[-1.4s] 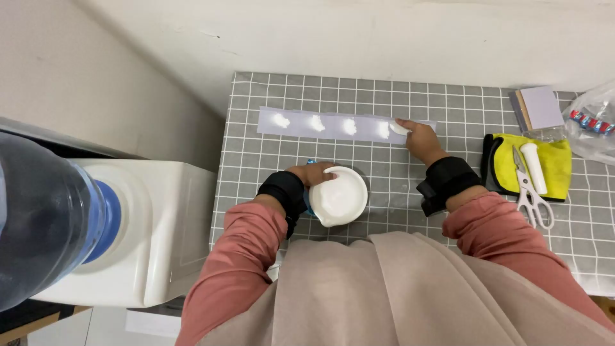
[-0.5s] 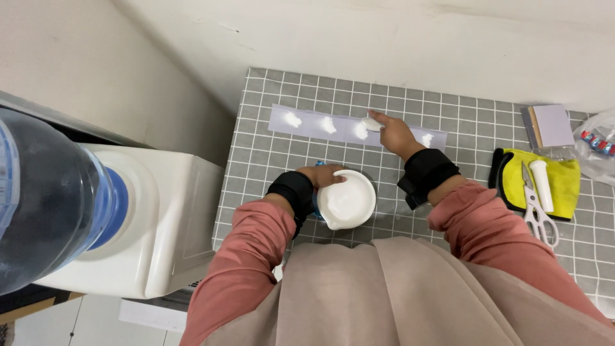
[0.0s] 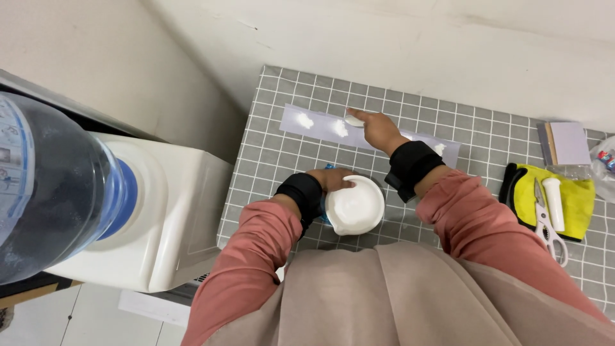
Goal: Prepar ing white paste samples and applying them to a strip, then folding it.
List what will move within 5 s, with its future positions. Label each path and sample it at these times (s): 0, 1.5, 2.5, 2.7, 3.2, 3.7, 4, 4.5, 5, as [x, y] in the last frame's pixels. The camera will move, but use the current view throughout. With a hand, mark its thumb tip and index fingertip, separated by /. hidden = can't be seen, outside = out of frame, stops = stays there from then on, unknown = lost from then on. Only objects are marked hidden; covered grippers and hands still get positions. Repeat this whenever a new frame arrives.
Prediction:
white mortar bowl: [355, 205] [374, 157] [390, 136] [392, 135] [393, 128] [394, 124] [395, 122] [396, 128] [391, 131]
small white spoon: [356, 121] [393, 115] [391, 124] [383, 135] [401, 115] [393, 124] [399, 117] [390, 126] [391, 114]
left hand: [355, 186]/[359, 182] [364, 133]/[365, 124] [383, 112]/[388, 101] [385, 111]/[391, 102] [387, 104]/[392, 93] [387, 101]/[392, 88] [388, 100]/[393, 87] [393, 106]/[399, 93] [392, 107]/[399, 96]
right hand: [371, 125]/[347, 109] [408, 119]/[404, 111] [401, 135]/[396, 122] [396, 142]/[387, 130] [413, 125]/[410, 113] [408, 132]/[404, 119] [411, 127]/[409, 112] [405, 132]/[396, 122] [405, 125]/[398, 114]

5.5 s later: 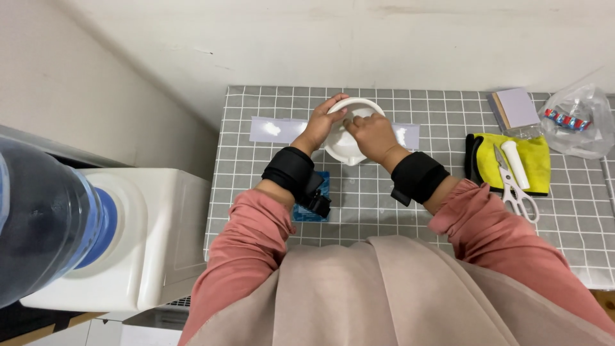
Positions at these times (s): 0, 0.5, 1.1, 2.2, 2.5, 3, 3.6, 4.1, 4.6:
white mortar bowl: [353, 131] [350, 129] [353, 125] [351, 122] [349, 113] [352, 114] [349, 118] stops
small white spoon: [343, 127] [351, 118] [350, 127] [347, 127] [343, 132] [351, 129] [359, 113] [358, 122] [356, 127]
left hand: [345, 110]/[350, 99] [343, 109]/[347, 98] [345, 106]/[347, 94] [340, 104]/[341, 93] [334, 99]/[331, 86] [337, 101]/[333, 86] [337, 103]/[334, 89] [341, 106]/[337, 90] [342, 108]/[338, 92]
right hand: [356, 131]/[348, 123] [364, 125]/[357, 114] [364, 130]/[356, 120] [356, 132]/[356, 123] [355, 138]/[356, 131] [359, 132]/[362, 130] [371, 116]/[371, 114] [371, 127]/[370, 124] [369, 131]/[367, 128]

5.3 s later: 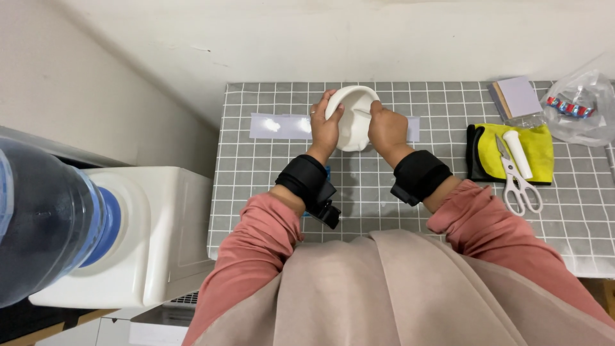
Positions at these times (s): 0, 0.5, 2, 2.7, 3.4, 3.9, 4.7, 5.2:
small white spoon: [362, 112] [356, 123] [349, 108] [346, 122] [345, 132] [352, 119] [355, 129] [353, 136]
right hand: [376, 117]/[376, 113] [369, 125]/[369, 125] [366, 111]/[364, 109] [360, 123]/[357, 121] [360, 134]/[358, 132] [367, 124]/[366, 122] [369, 131]/[367, 126] [363, 139]/[364, 133]

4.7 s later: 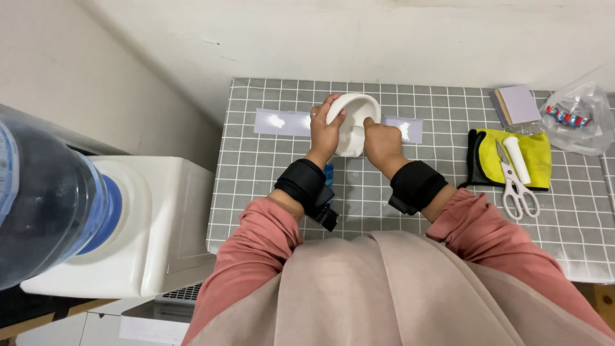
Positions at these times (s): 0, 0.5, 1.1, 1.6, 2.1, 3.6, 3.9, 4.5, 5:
white mortar bowl: [353, 124] [353, 125] [348, 130] [345, 129] [346, 132] [351, 184] stops
small white spoon: [357, 131] [355, 137] [348, 150] [337, 148] [337, 142] [419, 128] [420, 130] [413, 128] [393, 125]
left hand: [343, 111]/[340, 95] [343, 113]/[338, 97] [337, 120]/[332, 105] [333, 120]/[327, 107] [331, 121]/[330, 110] [351, 163]/[353, 155] stops
right hand: [372, 134]/[370, 129] [365, 141]/[366, 136] [352, 152]/[352, 149] [341, 153]/[343, 153] [340, 149]/[343, 149] [426, 140]/[422, 117] [426, 140]/[421, 121] [420, 138]/[416, 117] [403, 130]/[391, 115]

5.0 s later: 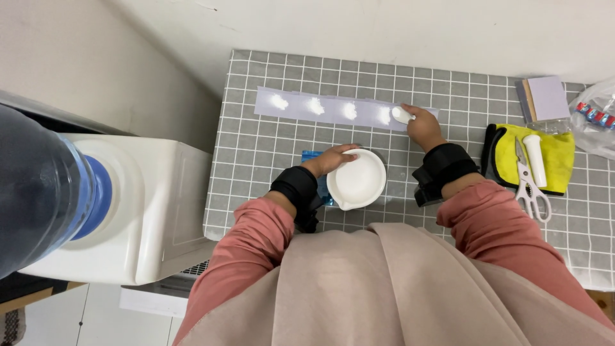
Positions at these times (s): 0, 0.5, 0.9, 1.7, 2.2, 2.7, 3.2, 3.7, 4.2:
small white spoon: [403, 115] [402, 116] [402, 117] [365, 111] [366, 110] [365, 108] [335, 102] [328, 99] [324, 98]
right hand: [413, 121]/[401, 104] [413, 121]/[402, 102] [412, 121]/[402, 103] [377, 114]/[362, 102] [378, 112]/[362, 98] [377, 111]/[361, 97] [347, 103]/[329, 95] [340, 99]/[320, 90] [334, 97]/[317, 88]

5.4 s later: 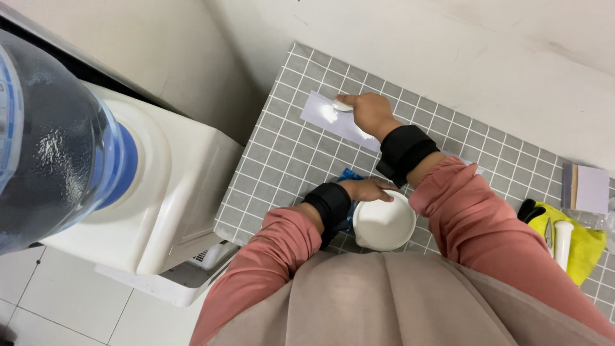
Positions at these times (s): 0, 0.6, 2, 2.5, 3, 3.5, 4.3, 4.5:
white mortar bowl: [384, 220] [385, 219] [384, 213] [394, 191] [387, 193] [411, 178] [420, 170] [417, 164]
small white spoon: [343, 106] [343, 107] [382, 119] [454, 135] [409, 186] [412, 169] [419, 158] [409, 169]
left hand: [393, 201]/[399, 192] [393, 201]/[399, 192] [392, 194]/[398, 187] [398, 166]/[405, 158] [391, 169]/[393, 158] [412, 152]/[417, 139] [423, 145]/[433, 136] [419, 140]/[428, 129]
right hand: [359, 107]/[336, 96] [359, 107]/[334, 93] [399, 119]/[375, 105] [468, 144]/[464, 133] [424, 194]/[420, 186] [425, 182]/[419, 168] [429, 174]/[425, 158] [425, 179]/[419, 163]

